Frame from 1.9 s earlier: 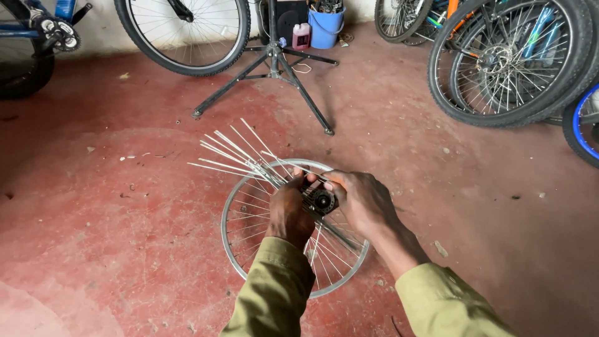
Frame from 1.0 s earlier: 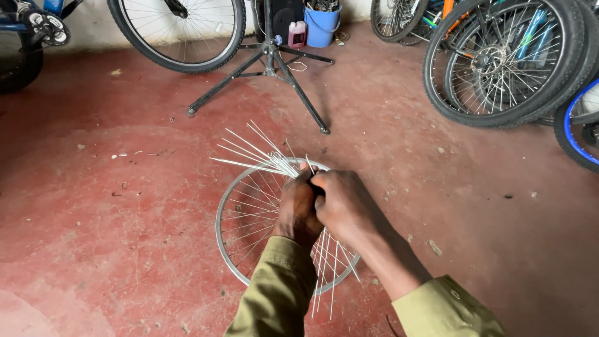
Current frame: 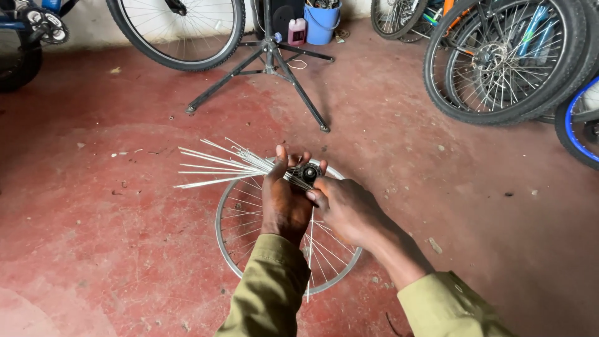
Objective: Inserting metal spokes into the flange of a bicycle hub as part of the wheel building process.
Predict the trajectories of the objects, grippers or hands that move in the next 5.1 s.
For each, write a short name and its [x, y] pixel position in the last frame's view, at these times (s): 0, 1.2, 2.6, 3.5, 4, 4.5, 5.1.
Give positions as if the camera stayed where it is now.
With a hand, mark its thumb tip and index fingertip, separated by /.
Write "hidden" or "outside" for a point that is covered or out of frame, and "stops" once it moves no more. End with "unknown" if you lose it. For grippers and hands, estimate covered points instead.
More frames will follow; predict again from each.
silver bicycle hub: [306, 175] [327, 218] hidden [328, 190] [323, 180] [318, 170] [332, 170]
bundle of metal spokes: [295, 180] [386, 127] [357, 108] [361, 118] [364, 113] [310, 167] [323, 185]
left hand: [284, 145]/[292, 158] [320, 196]/[327, 199] [283, 164]/[317, 183] [286, 167]/[322, 174] [293, 151]/[332, 162] [303, 137]/[326, 150] [330, 164]/[327, 152]
right hand: [314, 192]/[317, 203] [388, 130]/[367, 138] [332, 146]/[323, 140] [345, 142]/[332, 133] [349, 136]/[334, 147] [321, 175]/[319, 191] [343, 165]/[335, 188]

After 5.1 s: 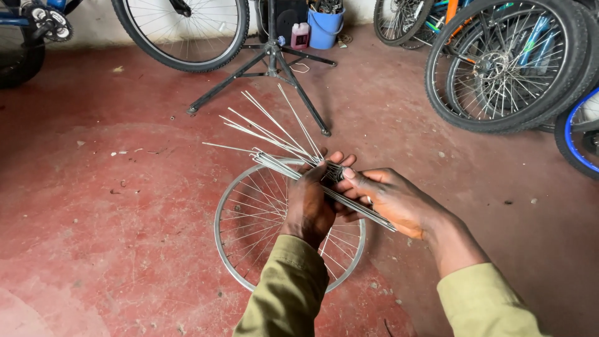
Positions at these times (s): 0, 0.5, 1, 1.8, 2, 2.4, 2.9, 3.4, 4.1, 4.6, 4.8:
silver bicycle hub: [333, 174] [346, 180] [344, 183] [342, 183] [340, 183] [342, 182] [337, 181] [338, 180] [344, 185] [334, 168] [349, 180]
bundle of metal spokes: [324, 189] [326, 195] [326, 200] [322, 201] [321, 203] [324, 203] [324, 202] [320, 202] [313, 214] [316, 208] [327, 218]
single metal spoke: hidden hidden hidden hidden hidden hidden hidden [351, 243] [352, 215] [352, 196] [362, 199]
left hand: [331, 169]/[328, 157] [330, 167]/[337, 154] [319, 177]/[328, 154] [313, 172]/[323, 153] [311, 172]/[322, 156] [311, 172]/[326, 159] [313, 177]/[315, 171] [308, 176]/[316, 173] [311, 191]/[319, 187] [305, 183]/[311, 178] [322, 191]/[327, 185]
right hand: [345, 170]/[335, 192] [369, 182]/[363, 201] [353, 204]/[351, 184] [353, 202]/[357, 193] [355, 197]/[355, 185] [354, 195]/[351, 177] [344, 195]/[356, 177] [346, 197]/[341, 192] [363, 188]/[366, 181] [348, 190]/[348, 188] [360, 176]/[362, 177]

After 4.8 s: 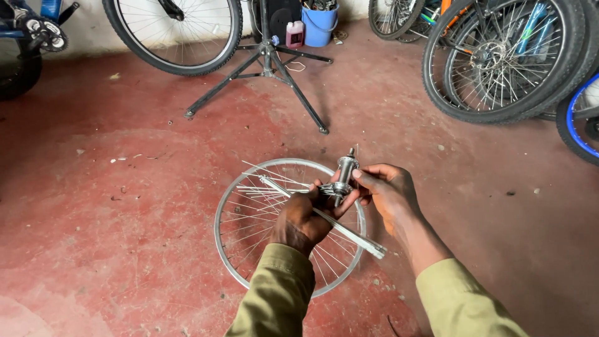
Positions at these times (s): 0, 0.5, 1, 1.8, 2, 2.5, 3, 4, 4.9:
silver bicycle hub: [343, 176] [349, 183] [331, 191] [322, 169] [324, 173] [322, 175] [320, 171] [320, 168] [330, 163]
bundle of metal spokes: [323, 215] [315, 214] [297, 208] [300, 200] [303, 203] [301, 200] [297, 198] [301, 199] [300, 194]
single metal spoke: [358, 195] [364, 188] [356, 190] [363, 213] [353, 235] [364, 203] [378, 192] hidden [358, 197]
left hand: [317, 188]/[322, 182] [316, 186]/[324, 184] [303, 177]/[312, 178] [295, 173]/[303, 169] [302, 174]/[311, 170] [300, 173]/[310, 168] [293, 173]/[301, 169] [297, 174]/[303, 169] [295, 161]/[307, 161]
right hand: [354, 172]/[357, 172] [364, 160]/[365, 171] [405, 157]/[396, 162] [350, 159]/[338, 190] [339, 175]/[330, 193] [332, 184]/[338, 170] [344, 174]/[348, 167] [324, 181]/[327, 175] [341, 172]/[340, 174]

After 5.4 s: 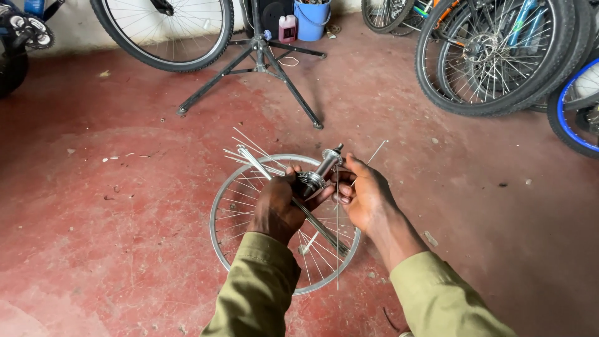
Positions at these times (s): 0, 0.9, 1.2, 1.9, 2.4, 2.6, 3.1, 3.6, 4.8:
silver bicycle hub: [324, 168] [321, 173] [319, 183] [325, 181] [346, 191] [338, 189] [322, 189] [307, 179] [329, 179]
bundle of metal spokes: [294, 199] [300, 212] [292, 215] [295, 205] [308, 213] [304, 210] [312, 207] [304, 190] [310, 201]
single metal spoke: [351, 187] [352, 197] [355, 198] [381, 175] [428, 159] [427, 156] [323, 170] [296, 165] hidden
single metal spoke: [338, 225] [313, 230] [323, 203] [374, 172] [424, 159] [427, 158] [320, 172] [292, 162] hidden
left hand: [293, 174]/[299, 172] [300, 182]/[311, 183] [297, 186]/[306, 193] [300, 174]/[310, 177] [321, 177]/[328, 177] [312, 177]/[321, 177] [311, 168]/[325, 172] [286, 160]/[316, 152] [307, 167]/[324, 166]
right hand: [347, 155]/[333, 163] [344, 159]/[349, 163] [367, 154]/[369, 156] [396, 146]/[380, 150] [463, 134]/[430, 141] [446, 137]/[434, 131] [323, 175]/[318, 170] [317, 179]/[313, 173] [348, 169]/[351, 173]

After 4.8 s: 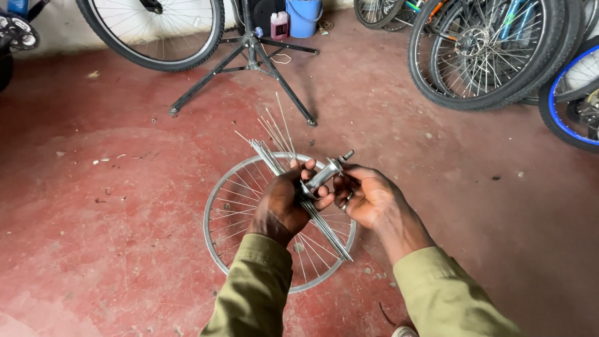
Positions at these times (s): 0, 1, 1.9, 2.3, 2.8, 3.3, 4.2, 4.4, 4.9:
silver bicycle hub: [321, 177] [342, 182] [329, 186] [328, 192] [324, 180] [318, 178] [302, 169] [304, 170] [304, 173]
bundle of metal spokes: [302, 199] [303, 215] [313, 218] [307, 221] [308, 215] [307, 210] [313, 213] stops
single metal spoke: hidden [349, 145] [353, 137] [346, 150] [386, 95] [351, 79] [276, 100] [280, 96] [273, 106]
single metal spoke: hidden [344, 150] [369, 138] [377, 121] [390, 95] [370, 92] [297, 90] [302, 91] [287, 99]
left hand: [299, 165]/[316, 163] [326, 155]/[328, 189] [328, 183]/[332, 192] [331, 190]/[334, 203] [314, 173]/[329, 190] [316, 171]/[329, 181] [315, 173]/[320, 173] [317, 173]/[319, 172] [306, 175]/[315, 177]
right hand: [340, 166]/[344, 170] [354, 152]/[352, 154] [343, 154]/[349, 158] [340, 156]/[346, 164] [350, 129]/[350, 128] [326, 152]/[313, 152] [306, 169]/[304, 167] [308, 167]/[308, 167] [320, 174]/[318, 174]

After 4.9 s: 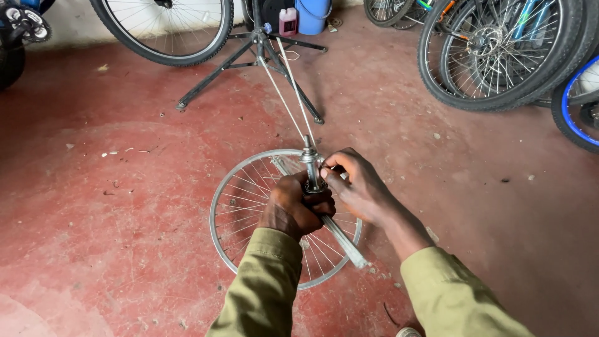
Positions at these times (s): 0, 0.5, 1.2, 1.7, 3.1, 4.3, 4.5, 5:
silver bicycle hub: [313, 171] [306, 168] [268, 154] [279, 159] [307, 149] [347, 182] [346, 182] [333, 172]
bundle of metal spokes: [320, 212] [312, 213] [289, 191] [293, 190] [283, 166] [317, 207] [315, 205] [322, 208]
single metal spoke: [284, 103] [278, 108] [323, 179] [361, 146] [288, 163] hidden hidden hidden
single metal spoke: [298, 95] [283, 98] [324, 180] [363, 146] [292, 163] hidden hidden hidden
single metal spoke: hidden hidden hidden hidden hidden [370, 123] [366, 134] [387, 150]
left hand: [314, 173]/[324, 176] [312, 181]/[321, 181] [274, 163]/[290, 152] [276, 165]/[290, 149] [280, 147]/[322, 151] [340, 168]/[342, 180] [342, 165]/[338, 181] [327, 166]/[345, 177]
right hand: [329, 172]/[326, 172] [331, 178]/[324, 176] [366, 205]/[356, 200] [412, 140]/[407, 135] [304, 178]/[304, 169] [345, 152]/[354, 159] [346, 154]/[350, 158] [375, 144]/[372, 150]

